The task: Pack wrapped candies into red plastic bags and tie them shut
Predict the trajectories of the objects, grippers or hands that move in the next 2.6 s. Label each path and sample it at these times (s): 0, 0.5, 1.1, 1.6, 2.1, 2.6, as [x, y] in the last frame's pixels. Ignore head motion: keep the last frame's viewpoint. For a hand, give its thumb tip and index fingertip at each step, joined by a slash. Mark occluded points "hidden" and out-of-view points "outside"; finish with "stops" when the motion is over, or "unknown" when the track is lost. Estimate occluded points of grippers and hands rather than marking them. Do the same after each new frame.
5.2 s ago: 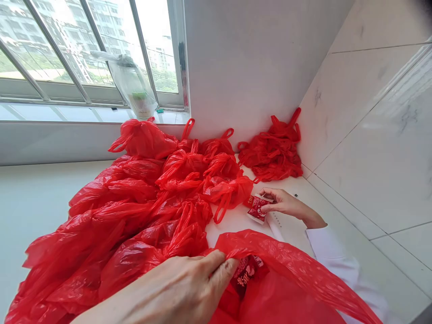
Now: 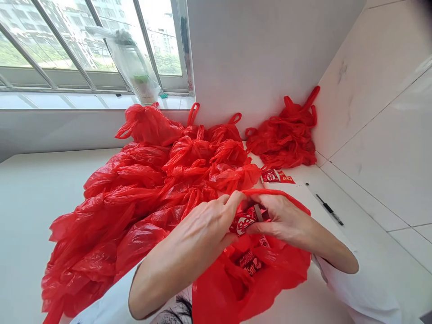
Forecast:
open red plastic bag: [250, 261] [248, 256] [248, 257] [253, 261] [264, 244] [276, 239]
right hand: [246, 229]/[242, 217] [253, 219]/[255, 224] [255, 226]/[266, 221] [260, 226]/[265, 226] [288, 239]/[267, 248] [349, 176]/[353, 169]

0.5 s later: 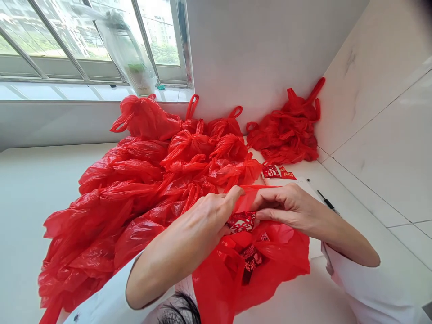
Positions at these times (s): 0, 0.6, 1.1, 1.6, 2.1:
open red plastic bag: [248, 254] [248, 254] [254, 258] [266, 241] [281, 239]
red and white candy packet: [242, 221] [249, 214] [245, 219] stops
right hand: [254, 216]/[256, 221] [257, 223]/[268, 218] [261, 222]/[266, 223] [290, 237]/[269, 245] [360, 172]/[364, 164]

